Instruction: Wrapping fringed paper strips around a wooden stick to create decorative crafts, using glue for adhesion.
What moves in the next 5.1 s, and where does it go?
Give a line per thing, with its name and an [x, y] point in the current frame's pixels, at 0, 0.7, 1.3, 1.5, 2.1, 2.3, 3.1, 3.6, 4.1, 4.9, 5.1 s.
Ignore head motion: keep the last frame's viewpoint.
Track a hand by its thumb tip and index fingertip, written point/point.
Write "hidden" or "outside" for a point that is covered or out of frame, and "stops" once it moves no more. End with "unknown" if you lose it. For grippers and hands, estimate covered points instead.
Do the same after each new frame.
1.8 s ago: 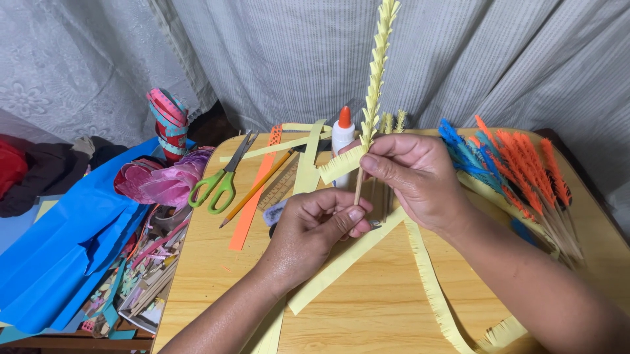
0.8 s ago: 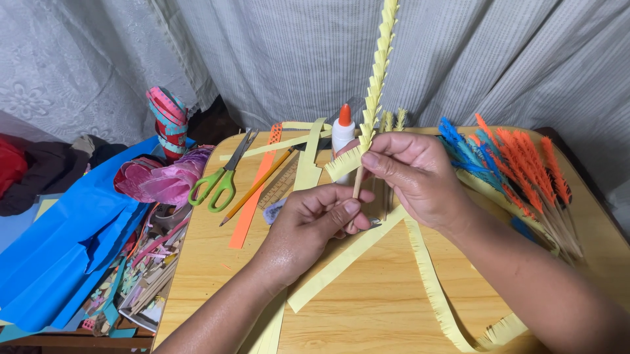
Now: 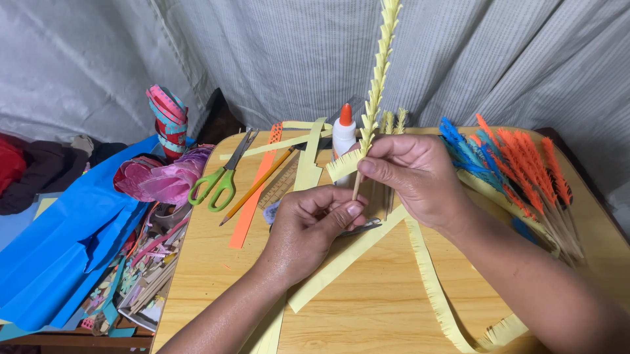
wooden stick wrapped in yellow fringed paper: [374, 98] [370, 98] [368, 97] [448, 107] outside [627, 97] outside outside outside outside outside
left hand: [363, 206]/[368, 200] [364, 209]/[362, 203] [353, 207]/[357, 197] [417, 211]/[421, 209] [545, 190]/[556, 194] [541, 188]/[559, 194] [574, 196]/[590, 193] [584, 191]/[599, 189] [579, 197]/[593, 193] [579, 193]/[601, 193] [580, 189]/[598, 190]
right hand: [362, 163]/[363, 164] [357, 164]/[356, 166] [367, 166]/[365, 171] [432, 174]/[423, 171] [577, 150]/[566, 166] [571, 153]/[565, 171] [610, 160]/[601, 156] [614, 157]/[618, 174] [612, 155]/[605, 162] [622, 150]/[614, 172] [617, 154]/[612, 174]

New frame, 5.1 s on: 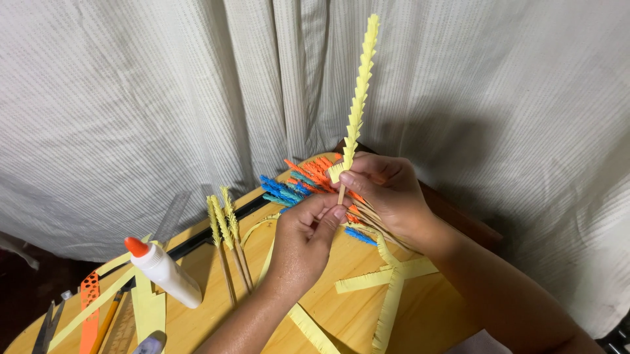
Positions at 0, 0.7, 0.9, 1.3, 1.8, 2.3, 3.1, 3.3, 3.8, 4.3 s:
wooden stick wrapped in yellow fringed paper: [356, 112] [351, 117] [354, 112] [355, 110] [353, 111] [356, 113] [358, 111] [361, 115] [384, 125] [385, 127]
left hand: [342, 206]/[352, 201] [344, 211]/[356, 204] [343, 208]/[354, 202] [342, 207]/[352, 201] [343, 207]/[357, 202] [349, 213]/[359, 205] [341, 208]/[350, 204] [331, 204]/[340, 203] [324, 202]/[339, 179] [311, 204]/[340, 174]
right hand: [340, 176]/[348, 190] [341, 175]/[349, 186] [340, 179]/[353, 187] [340, 181]/[349, 192] [342, 184]/[351, 188] [348, 186]/[349, 187] [344, 185]/[350, 188] [367, 162]/[348, 183] [376, 160]/[355, 183] [353, 177]/[348, 183]

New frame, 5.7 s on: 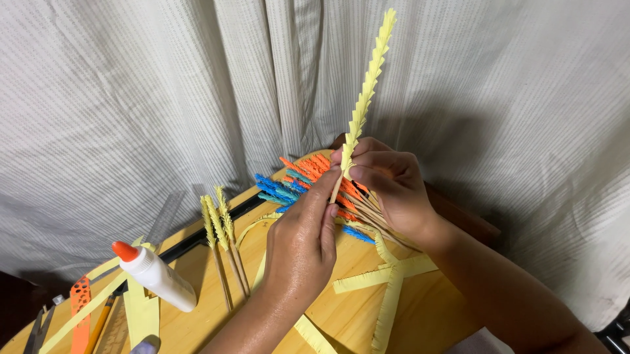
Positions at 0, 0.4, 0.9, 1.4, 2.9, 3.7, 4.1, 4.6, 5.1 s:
wooden stick wrapped in yellow fringed paper: [361, 108] [369, 109] [354, 111] [351, 109] [376, 133] [367, 133] [363, 125] [357, 135] [322, 174]
left hand: [330, 207]/[337, 170] [335, 209]/[339, 173] [337, 210]/[338, 177] [335, 209]/[335, 170] [356, 221]/[346, 206] [348, 216]/[339, 204] [327, 209]/[324, 207] [324, 212]/[323, 201] [296, 263]/[301, 252]
right hand: [353, 171]/[347, 179] [354, 170]/[347, 179] [346, 174]/[347, 184] [351, 174]/[349, 187] [365, 179]/[361, 181] [361, 175]/[355, 181] [358, 162]/[346, 168] [350, 169]/[346, 186] [313, 223]/[314, 223]

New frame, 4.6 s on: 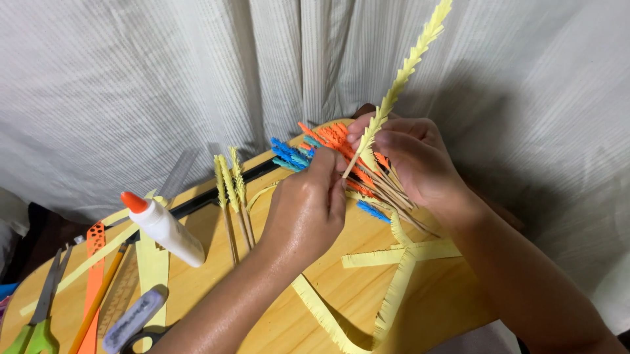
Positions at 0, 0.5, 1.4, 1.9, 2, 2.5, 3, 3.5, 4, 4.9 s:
wooden stick wrapped in yellow fringed paper: [389, 100] [344, 141] [238, 215] [237, 224] [239, 224] [244, 219] [246, 219] [244, 225] [242, 232] [243, 231]
white glue bottle with orange cap: [167, 232] [167, 232] [167, 232] [167, 232] [167, 232] [138, 275] outside [84, 300] [115, 294] [140, 291]
left hand: [341, 184]/[341, 172] [307, 234]/[313, 223] [171, 271]/[168, 274] [206, 247]/[135, 222] [206, 242]/[147, 222] [176, 273]/[150, 257] outside [81, 293]/[77, 283] [147, 304]/[128, 297] [167, 303]/[153, 296]
right hand: [376, 138]/[369, 158] [329, 194]/[329, 195] [234, 234]/[241, 244] [235, 247]/[247, 256] [239, 245]/[248, 254] [249, 243]/[248, 249] [252, 244]/[245, 247] [253, 251]/[243, 253] [251, 253]/[246, 255] [250, 246]/[248, 250]

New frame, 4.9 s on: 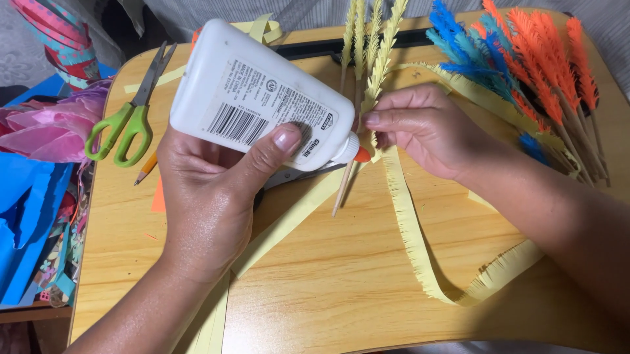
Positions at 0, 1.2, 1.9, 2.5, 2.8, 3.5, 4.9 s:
white glue bottle with orange cap: [268, 101] [277, 104] [273, 104] [270, 103] [270, 104] [169, 76] [87, 24]
left hand: [293, 131]/[277, 116] [299, 138]/[283, 125] [300, 139]/[284, 120] [298, 137]/[282, 119] [300, 137]/[275, 121] [151, 65]/[161, 53] [164, 76]/[168, 76]
right hand: [371, 121]/[364, 125] [371, 119]/[364, 122] [369, 121]/[366, 127] [368, 122]/[362, 128] [368, 123]/[362, 130] [367, 126]/[353, 126] [369, 134]/[361, 136]

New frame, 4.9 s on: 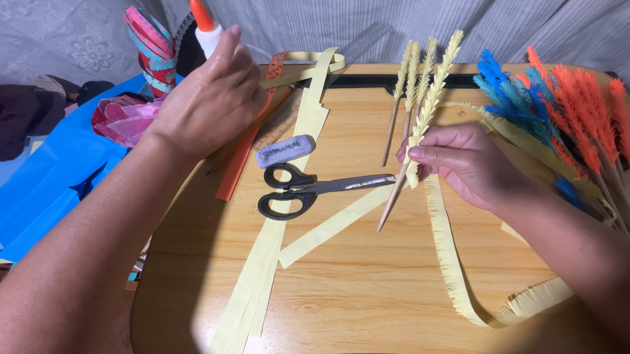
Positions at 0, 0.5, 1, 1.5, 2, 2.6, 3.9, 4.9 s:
wooden stick wrapped in yellow fringed paper: [420, 128] [420, 129] [419, 127] [431, 114] [440, 113] [444, 113] [431, 116] [432, 110]
white glue bottle with orange cap: [212, 44] [217, 49] [229, 62] stops
plain yellow paper strip: [337, 222] [337, 222] [337, 222] [359, 253] [368, 240] stops
left hand: [248, 88]/[249, 89] [250, 92]/[248, 91] [295, 137]/[300, 130] [394, 192]/[396, 183] [384, 194]/[394, 146] [392, 196]/[407, 153] [398, 198]/[407, 156] [398, 193]/[406, 144]
right hand: [413, 157]/[405, 159] [413, 157]/[402, 157] [413, 156]/[402, 155] [411, 142]/[410, 157] [416, 154]/[403, 151] [426, 166]/[412, 157] [429, 158]/[408, 151] [413, 160]/[416, 151]

